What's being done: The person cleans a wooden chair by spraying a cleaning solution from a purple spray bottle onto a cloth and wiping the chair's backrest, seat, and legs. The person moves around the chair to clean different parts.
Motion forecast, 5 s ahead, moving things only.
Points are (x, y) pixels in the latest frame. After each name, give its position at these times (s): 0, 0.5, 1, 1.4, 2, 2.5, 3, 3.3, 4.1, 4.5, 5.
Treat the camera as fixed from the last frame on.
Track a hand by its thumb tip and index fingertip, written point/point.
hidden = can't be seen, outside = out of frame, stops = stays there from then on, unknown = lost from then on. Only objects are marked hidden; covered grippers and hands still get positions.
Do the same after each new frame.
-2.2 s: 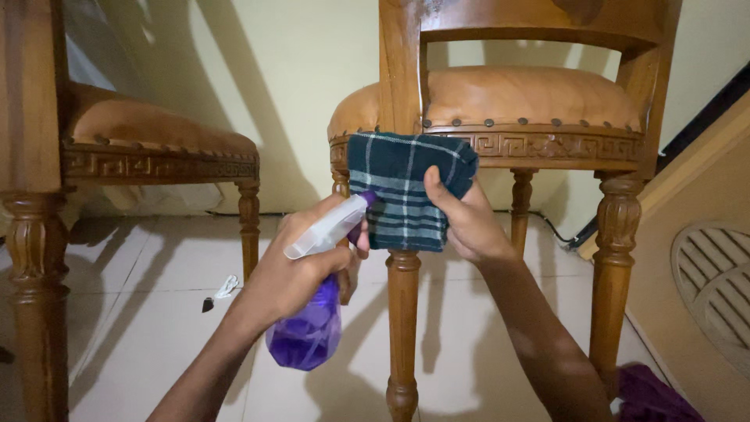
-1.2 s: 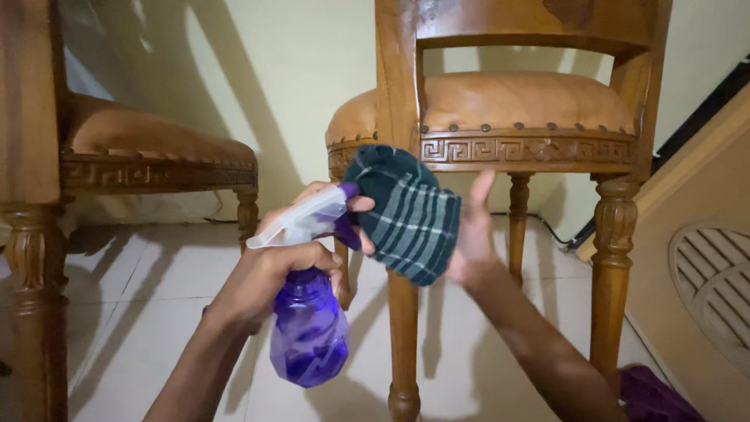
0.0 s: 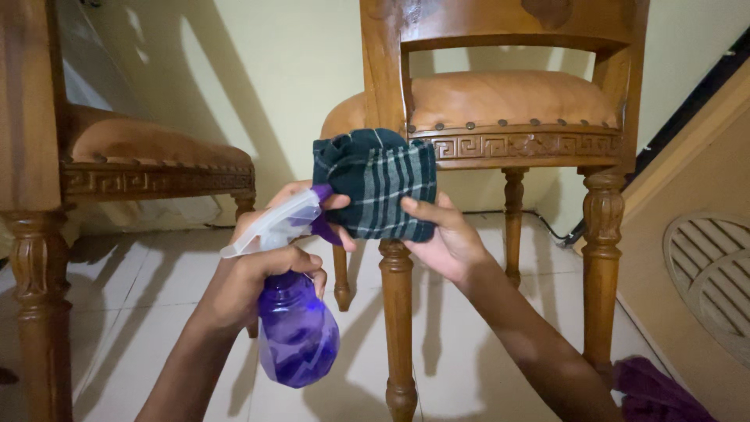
purple spray bottle: (293, 293) (293, 292) (291, 291) (297, 297) (323, 315) (341, 362) (341, 377) (354, 383) (365, 359) (370, 366) (376, 370)
dark green plaid cloth: (377, 185) (376, 187) (387, 195) (391, 219) (405, 223) (401, 230) (474, 265) (441, 282) (388, 247) (437, 238) (454, 270)
left hand: (302, 265)/(340, 201) (304, 264)/(339, 202) (311, 270)/(347, 216) (317, 272)/(352, 217) (334, 292)/(351, 262) (365, 320)/(376, 309) (387, 333)/(386, 340) (408, 331)/(401, 346) (394, 359)/(411, 329) (396, 362)/(405, 333) (406, 350)/(415, 306)
right hand: (406, 200)/(393, 180) (408, 187)/(390, 176) (423, 206)/(422, 162) (426, 217)/(402, 185) (407, 268)/(399, 226) (405, 276)/(391, 237) (512, 255)/(470, 249) (483, 258)/(434, 257) (437, 210)/(406, 224) (456, 240)/(432, 245) (464, 276)/(453, 276)

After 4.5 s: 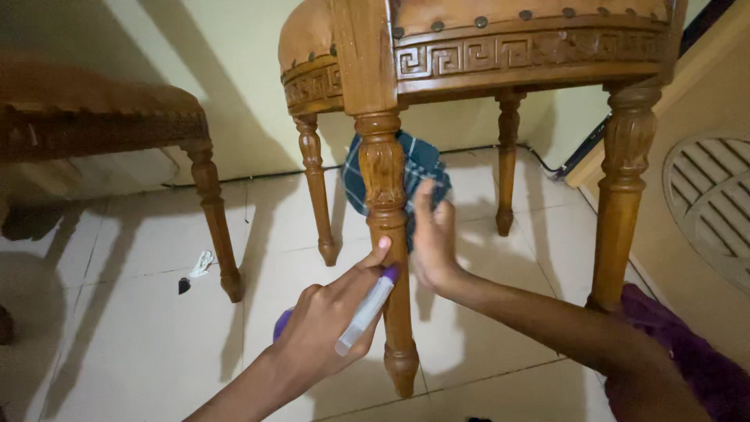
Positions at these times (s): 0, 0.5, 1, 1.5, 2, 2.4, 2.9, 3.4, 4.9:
purple spray bottle: (337, 319) (344, 325) (347, 316) (350, 298) (340, 306) (334, 300) (336, 308) (336, 297) (295, 306)
dark green plaid cloth: (410, 173) (429, 209) (372, 194) (374, 174) (387, 198) (377, 189) (390, 191) (355, 190) (387, 192)
left hand: (367, 312)/(376, 282) (376, 301)/(386, 253) (380, 299)/(383, 279) (376, 290)/(380, 270) (377, 277)/(382, 273) (370, 275)/(377, 268) (367, 279)/(375, 271) (366, 271)/(370, 263) (308, 268)/(316, 270)
right hand: (433, 176)/(404, 181) (440, 216)/(428, 215) (364, 246)/(355, 226) (368, 226)/(361, 205) (391, 237)/(380, 223) (368, 230)/(367, 218) (426, 226)/(392, 211) (406, 165)/(373, 175) (391, 238)/(369, 232)

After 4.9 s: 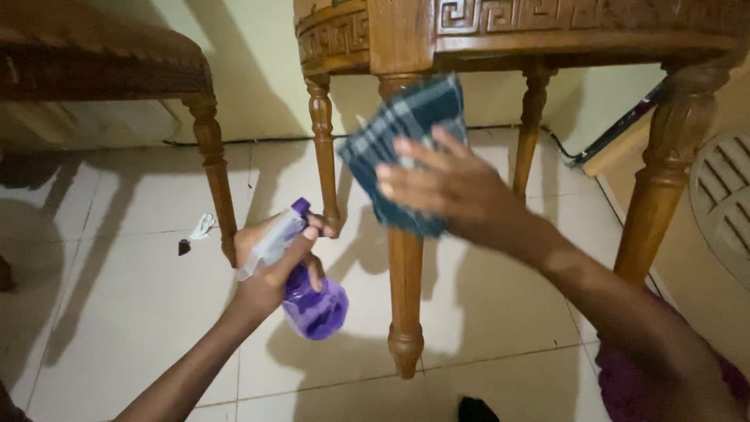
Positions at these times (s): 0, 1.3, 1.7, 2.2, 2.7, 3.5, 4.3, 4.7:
purple spray bottle: (300, 272) (288, 255) (308, 266) (352, 304) (348, 288) (352, 280) (294, 254) (290, 252)
dark green plaid cloth: (404, 152) (390, 317) (488, 192) (430, 224) (498, 141) (367, 176) (372, 228) (378, 283)
left hand: (314, 232)/(322, 236) (310, 218)/(317, 220) (341, 235)/(345, 237) (398, 279)/(397, 279) (386, 261)/(393, 250) (378, 262)/(392, 235) (337, 207)/(341, 210) (330, 208)/(333, 209)
right hand: (405, 205)/(382, 196) (406, 356)/(389, 351) (557, 176)/(484, 171) (498, 192)/(443, 190) (560, 120)/(513, 111) (443, 137)/(394, 142) (433, 173)/(386, 194) (425, 213)/(375, 237)

